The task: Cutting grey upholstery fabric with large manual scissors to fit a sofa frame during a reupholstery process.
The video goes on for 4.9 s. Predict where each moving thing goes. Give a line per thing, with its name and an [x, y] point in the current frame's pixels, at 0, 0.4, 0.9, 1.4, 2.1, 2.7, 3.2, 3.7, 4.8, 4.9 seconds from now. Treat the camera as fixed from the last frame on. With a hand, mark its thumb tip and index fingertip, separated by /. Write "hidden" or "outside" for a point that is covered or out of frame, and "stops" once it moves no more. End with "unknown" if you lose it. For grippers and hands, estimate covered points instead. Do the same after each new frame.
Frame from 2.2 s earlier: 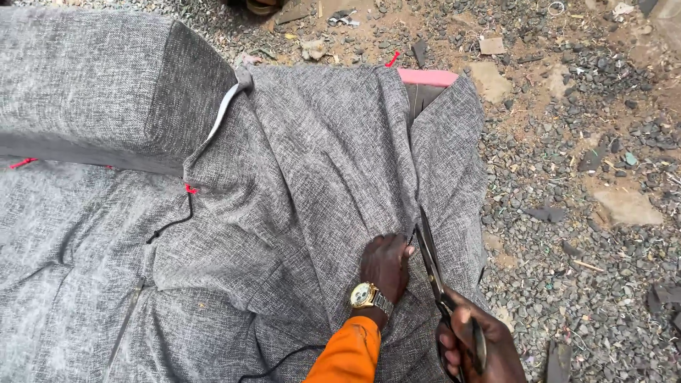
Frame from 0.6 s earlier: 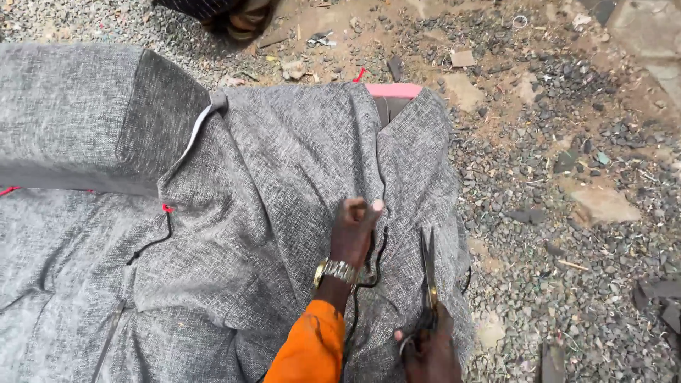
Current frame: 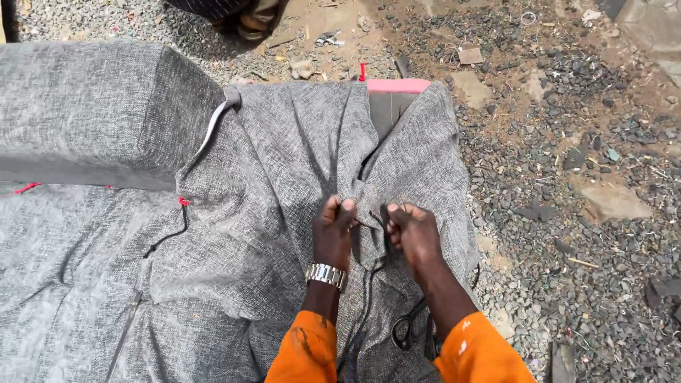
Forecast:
grey upholstery fabric: [303, 243] [300, 242] [302, 235] [305, 237] [306, 239] [306, 237] [305, 236] [292, 241] [285, 244] [287, 243]
long black cord: [368, 293] [362, 285] [365, 281] [372, 282] [366, 283] [368, 280] [273, 104] [168, 217] [180, 243] [210, 233]
left hand: [357, 200]/[353, 216] [361, 210]/[342, 217] [366, 203]/[356, 179] [365, 200]/[364, 200] [371, 199]/[370, 180] [355, 189]/[346, 191] outside [77, 207]/[51, 144] [18, 283]/[10, 242] [221, 224]/[213, 199]
right hand: [398, 215]/[390, 221] [387, 189]/[387, 201] [399, 234]/[401, 243] [400, 233]/[405, 247] [401, 232]/[402, 246] [399, 232]/[400, 245] [402, 241]/[397, 245] [396, 233]/[396, 246] stops

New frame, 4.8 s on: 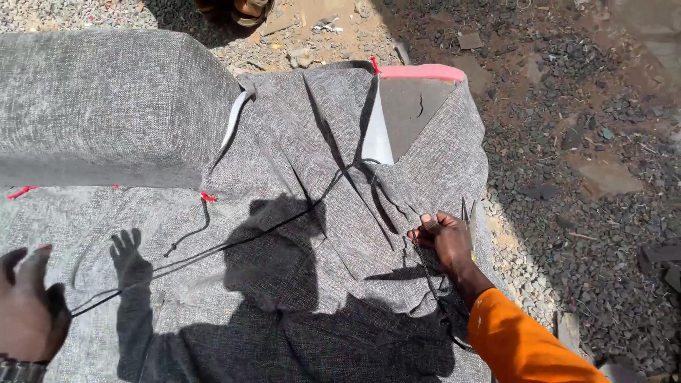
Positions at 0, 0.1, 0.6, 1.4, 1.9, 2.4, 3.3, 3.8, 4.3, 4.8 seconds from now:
large black-handled scissors: [469, 243] [469, 243] [469, 243] [469, 243] [469, 243] [469, 243] [481, 268] [467, 242] [440, 245] [452, 223]
grey upholstery fabric: [319, 236] [320, 235] [328, 235] [331, 233] [329, 233] [322, 233] [402, 213] [346, 221] [331, 226] [334, 225]
long black cord: [245, 240] [273, 228] [223, 260] [189, 224] [180, 242] [154, 264] [80, 325] stops
left hand: [56, 293]/[44, 250] [258, 219]/[247, 195] [374, 196]/[363, 193] [377, 168]/[364, 152] [98, 235]/[93, 234] [112, 287]/[81, 248] [442, 42]/outside [413, 172]/[407, 182] [406, 224]/[397, 216] [413, 227]/[416, 225]
right hand: [426, 216]/[429, 231] [427, 215]/[431, 229] [427, 216]/[432, 230] [426, 214]/[430, 228] [426, 212]/[429, 225] [424, 212]/[421, 218] [482, 311]/[489, 271] [510, 274]/[469, 255] [473, 267]/[450, 258] [484, 240]/[454, 232]

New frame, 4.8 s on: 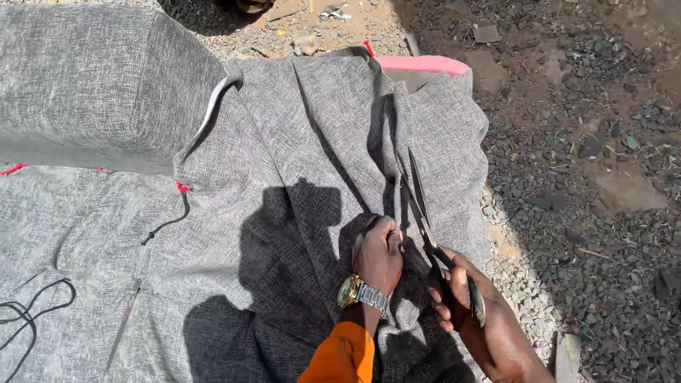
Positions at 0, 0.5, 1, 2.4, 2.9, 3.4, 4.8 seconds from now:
large black-handled scissors: [430, 238] [457, 238] [441, 261] [468, 279] [458, 261] [454, 269] [448, 232]
left hand: [394, 237]/[396, 236] [416, 208]/[415, 220] [395, 227]/[391, 237] [394, 247]/[392, 241] [422, 209]/[406, 197] [414, 217]/[403, 193] [410, 216]/[409, 224]
right hand: [459, 264]/[433, 249] [466, 294]/[457, 246] [452, 301]/[451, 267] [482, 331]/[481, 284] [493, 294]/[472, 269] [491, 306]/[464, 277] [477, 271]/[458, 241]

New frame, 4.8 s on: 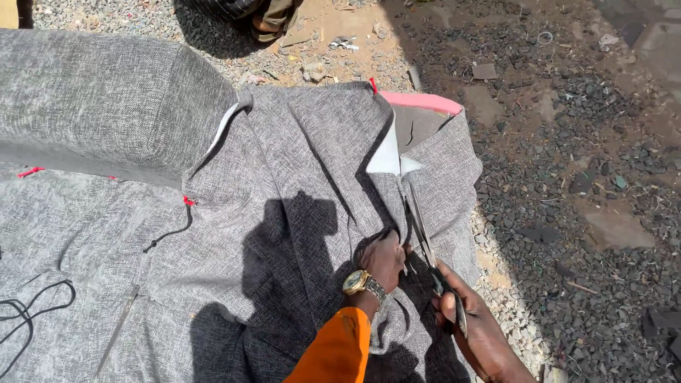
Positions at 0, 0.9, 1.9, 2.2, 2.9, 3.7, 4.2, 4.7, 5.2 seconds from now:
large black-handled scissors: [430, 257] [418, 258] [422, 253] [431, 262] [456, 287] [440, 282] [438, 276] [431, 228] [466, 232]
grey upholstery fabric: [311, 245] [308, 243] [314, 246] [312, 247] [333, 244] [326, 253] [328, 253] [327, 252] [320, 249]
left hand: [398, 239]/[397, 247] [389, 245]/[396, 249] [396, 258]/[400, 243] [401, 258]/[401, 248] [433, 204]/[422, 164] [407, 190]/[393, 169] [394, 184]/[398, 167] [400, 191]/[392, 166] [386, 197]/[379, 179]
right hand: [451, 295]/[440, 266] [435, 301]/[428, 262] [436, 290]/[435, 270] unknown

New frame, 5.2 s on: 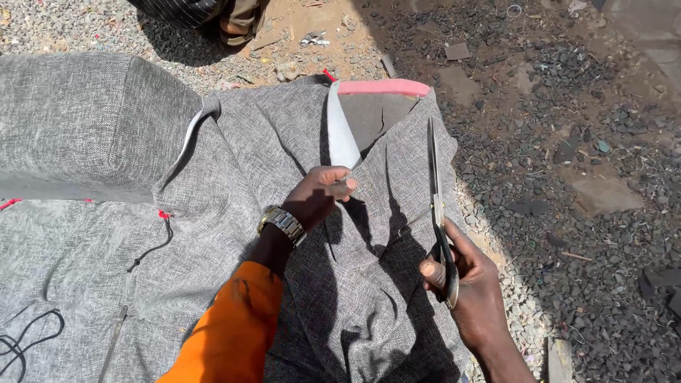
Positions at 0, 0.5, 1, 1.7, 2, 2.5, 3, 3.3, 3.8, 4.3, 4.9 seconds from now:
large black-handled scissors: [437, 211] [466, 155] [442, 234] [434, 237] [430, 238] [406, 267] [398, 277] stops
grey upholstery fabric: [296, 247] [313, 242] [286, 238] [275, 243] [274, 243] [270, 250] [271, 253] [280, 247] [263, 251] [270, 251] [269, 245]
left hand: [356, 185]/[351, 168] [367, 53]/[360, 29] [335, 201]/[334, 196] [282, 259]/[283, 254] [344, 278]/[344, 292] [353, 280]/[346, 271] [361, 314]/[353, 319] [360, 318]/[358, 321] [349, 321]/[345, 329] [360, 303]/[340, 313] [357, 295]/[341, 307]
right hand: [423, 260]/[448, 216] [422, 194]/[469, 157] [419, 280]/[456, 244] [410, 281]/[449, 253] [410, 282]/[445, 251] [382, 324]/[385, 301] [356, 294]/[367, 288] [381, 206]/[378, 209] [324, 121]/[314, 124] [356, 21]/[348, 35] outside

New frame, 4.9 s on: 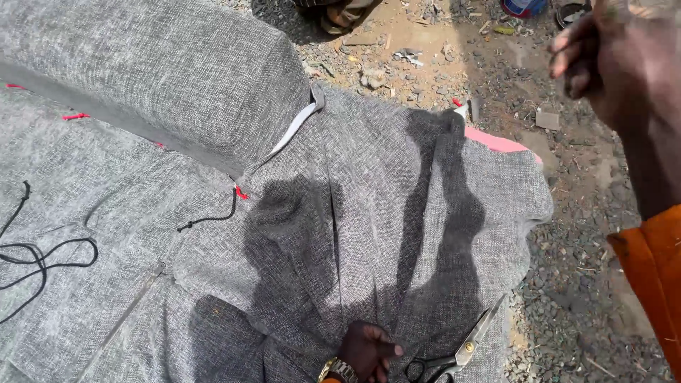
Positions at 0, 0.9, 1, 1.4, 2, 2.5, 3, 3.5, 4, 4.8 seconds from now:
large black-handled scissors: [466, 351] [466, 351] [466, 351] [466, 351] [466, 351] [466, 351] [482, 344] [407, 294] hidden hidden
grey upholstery fabric: [330, 261] [324, 255] [327, 253] [326, 257] [322, 258] [321, 260] [310, 270] [238, 328] [183, 337] outside
left hand: [405, 346]/[387, 353] [404, 342]/[386, 354] [404, 341]/[386, 353] [404, 340]/[388, 351] [403, 339]/[392, 347] [402, 339]/[391, 348] [419, 367]/[408, 343] [300, 334]/[309, 328] outside outside
right hand: [572, 17]/[549, 50] [410, 180]/[417, 166] [413, 176]/[418, 174] [427, 198]/[418, 178] [412, 250]/[406, 235] [420, 296]/[426, 261] [466, 365]/[471, 335] [398, 340]/[407, 283] outside outside

